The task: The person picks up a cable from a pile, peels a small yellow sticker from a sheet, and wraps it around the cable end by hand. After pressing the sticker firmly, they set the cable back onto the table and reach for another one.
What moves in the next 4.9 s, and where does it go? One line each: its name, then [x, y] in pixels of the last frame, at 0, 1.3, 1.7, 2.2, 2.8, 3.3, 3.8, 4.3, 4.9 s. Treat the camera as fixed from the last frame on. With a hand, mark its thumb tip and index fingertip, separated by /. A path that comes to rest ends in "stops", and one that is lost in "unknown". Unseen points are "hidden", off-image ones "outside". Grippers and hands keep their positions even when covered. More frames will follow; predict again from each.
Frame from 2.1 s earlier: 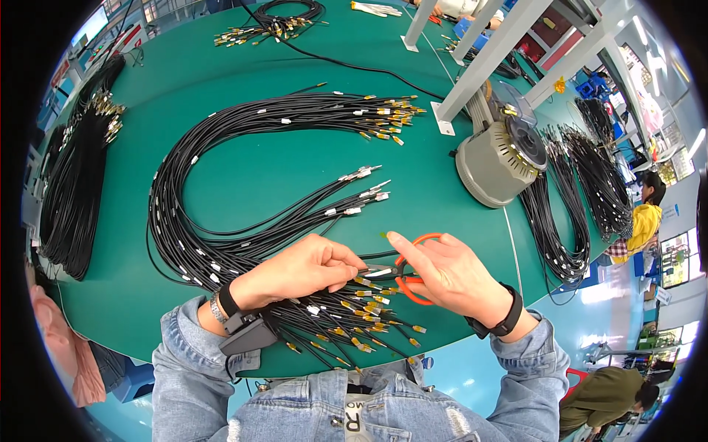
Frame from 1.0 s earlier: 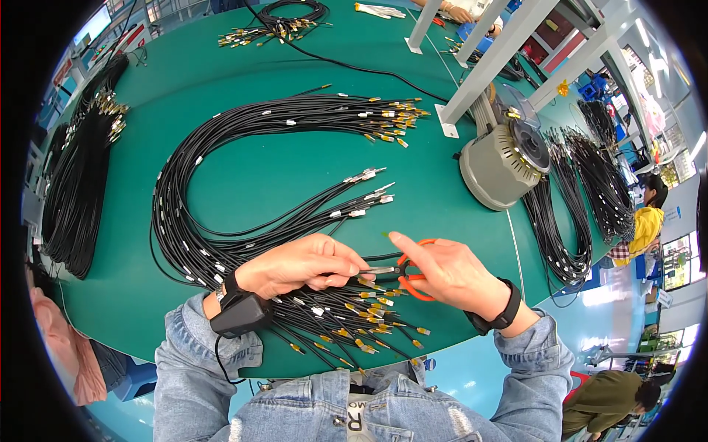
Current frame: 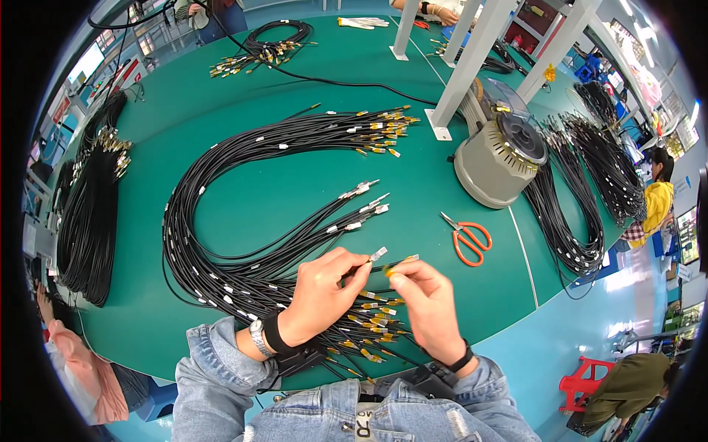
yellow sticker: [389, 272] [374, 265] [377, 265] [372, 263] [370, 261] [369, 260] [372, 263] [372, 265] [370, 270]
left hand: [366, 268]/[365, 260] [364, 275]/[368, 264] [365, 275]/[370, 258] [365, 272]/[370, 254] [364, 268]/[365, 260] [365, 267]/[365, 261] [363, 267]/[361, 264] [363, 266]/[361, 272] [363, 267]/[364, 283]
right hand: [395, 281]/[393, 272] [376, 271]/[379, 270] [376, 271]/[380, 271] [376, 272]/[376, 268] [376, 272]/[375, 264] [376, 274]/[378, 265] [378, 272]/[377, 270] stops

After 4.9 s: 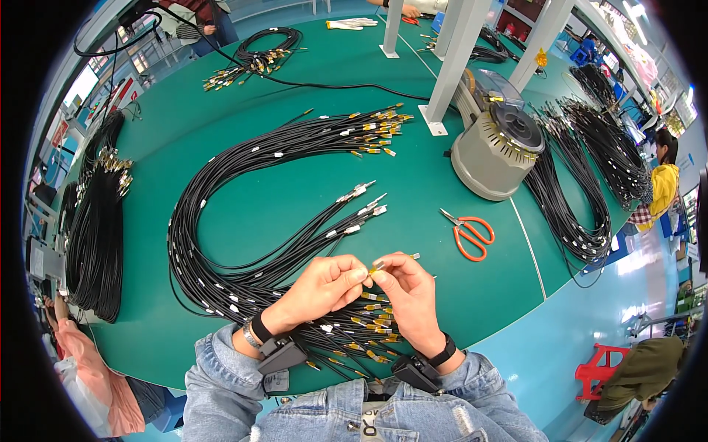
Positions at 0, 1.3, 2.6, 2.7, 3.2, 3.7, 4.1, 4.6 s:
black cable with metal connector: hidden hidden [342, 227] [341, 225] [377, 236] [379, 265] [389, 270] [386, 272]
yellow sticker: hidden hidden [490, 214] [490, 213] [442, 245] [424, 237] [426, 239] [432, 235]
left hand: [363, 269]/[366, 285] [343, 243]/[347, 231] [341, 238]/[334, 225] [340, 237]/[333, 224] [381, 245]/[378, 227] [364, 272]/[364, 264] [402, 273]/[395, 257] [371, 286]/[364, 282]
right hand: [376, 275]/[374, 271] [553, 161]/[546, 164] [502, 210]/[497, 223] [500, 211]/[495, 225] [447, 248]/[443, 250] [411, 256]/[424, 236] [417, 262]/[427, 239] [421, 258]/[433, 234]

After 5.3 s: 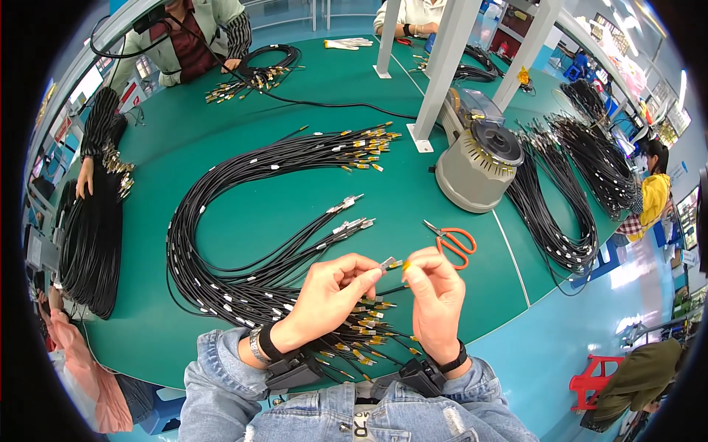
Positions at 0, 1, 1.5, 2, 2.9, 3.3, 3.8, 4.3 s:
yellow sticker: [406, 265] [382, 268] stops
left hand: [378, 276]/[382, 271] [376, 276]/[387, 267] [374, 276]/[385, 270] [376, 277]/[386, 270] [369, 267]/[370, 287] [374, 271]/[375, 275] [367, 275]/[376, 263] [370, 275]/[366, 273]
right hand: [408, 272]/[410, 264] [385, 276]/[388, 274] [386, 277]/[387, 276] [386, 278]/[387, 276] [383, 283]/[381, 278] stops

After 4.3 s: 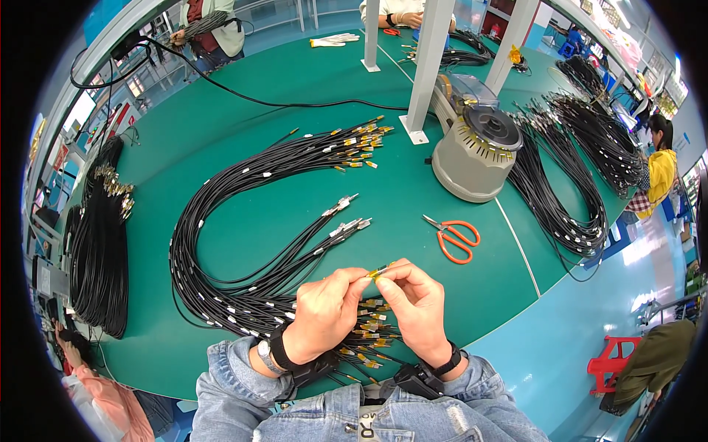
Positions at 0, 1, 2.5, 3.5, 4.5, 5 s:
black cable with metal connector: hidden hidden [325, 243] [361, 261] [367, 268] [367, 269]
yellow sticker: hidden hidden hidden [417, 260] [373, 268] [372, 268]
left hand: [366, 278]/[362, 277] [361, 281]/[363, 300] [320, 256]/[316, 248] [359, 270]/[356, 262] [360, 277]/[360, 267] [361, 277]/[360, 269]
right hand: [380, 284]/[378, 282] [373, 288]/[377, 280] [526, 158]/[519, 163] [419, 259]/[418, 264] [375, 277]/[377, 274] [374, 277]/[376, 275]

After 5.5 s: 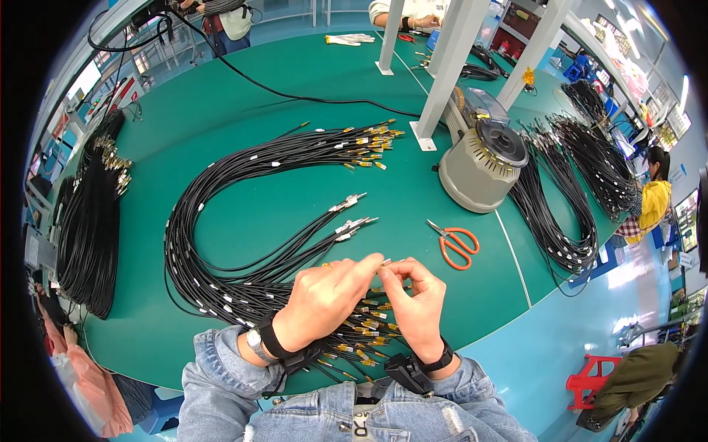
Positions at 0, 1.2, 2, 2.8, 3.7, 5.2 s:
left hand: [364, 277]/[373, 262] [362, 270]/[366, 254] [361, 273]/[357, 253] [361, 274]/[359, 259] [365, 273]/[365, 260] [362, 269]/[359, 266]

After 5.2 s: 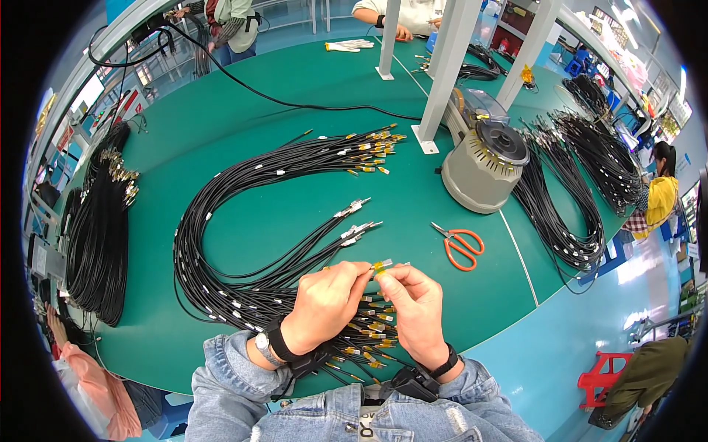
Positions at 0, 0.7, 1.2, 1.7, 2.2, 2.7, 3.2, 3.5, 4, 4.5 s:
black cable with metal connector: [373, 269] [376, 269] [377, 266] [375, 271] [375, 273] [372, 283] [380, 288] hidden hidden hidden
yellow sticker: [378, 266] [380, 268] [379, 270] [377, 270] [377, 272] [373, 283] [384, 287] hidden hidden hidden
black cable with metal connector: hidden hidden hidden hidden hidden hidden hidden hidden [340, 245] [383, 270]
left hand: [367, 272]/[363, 270] [361, 279]/[370, 268] [365, 274]/[370, 262] [366, 276]/[368, 274] [366, 275]/[364, 276] [365, 282]/[363, 300] [382, 308]/[383, 299] [356, 272]/[355, 264] [337, 255]/[331, 247] [381, 277]/[378, 266]
right hand: [380, 280]/[377, 279] [382, 281]/[378, 279] [381, 282]/[378, 280] [378, 280]/[375, 278] [379, 281]/[378, 279] [374, 284]/[375, 277] [512, 188]/[502, 189] [514, 167]/[508, 175] [496, 191]/[493, 198] [411, 285]/[409, 290]

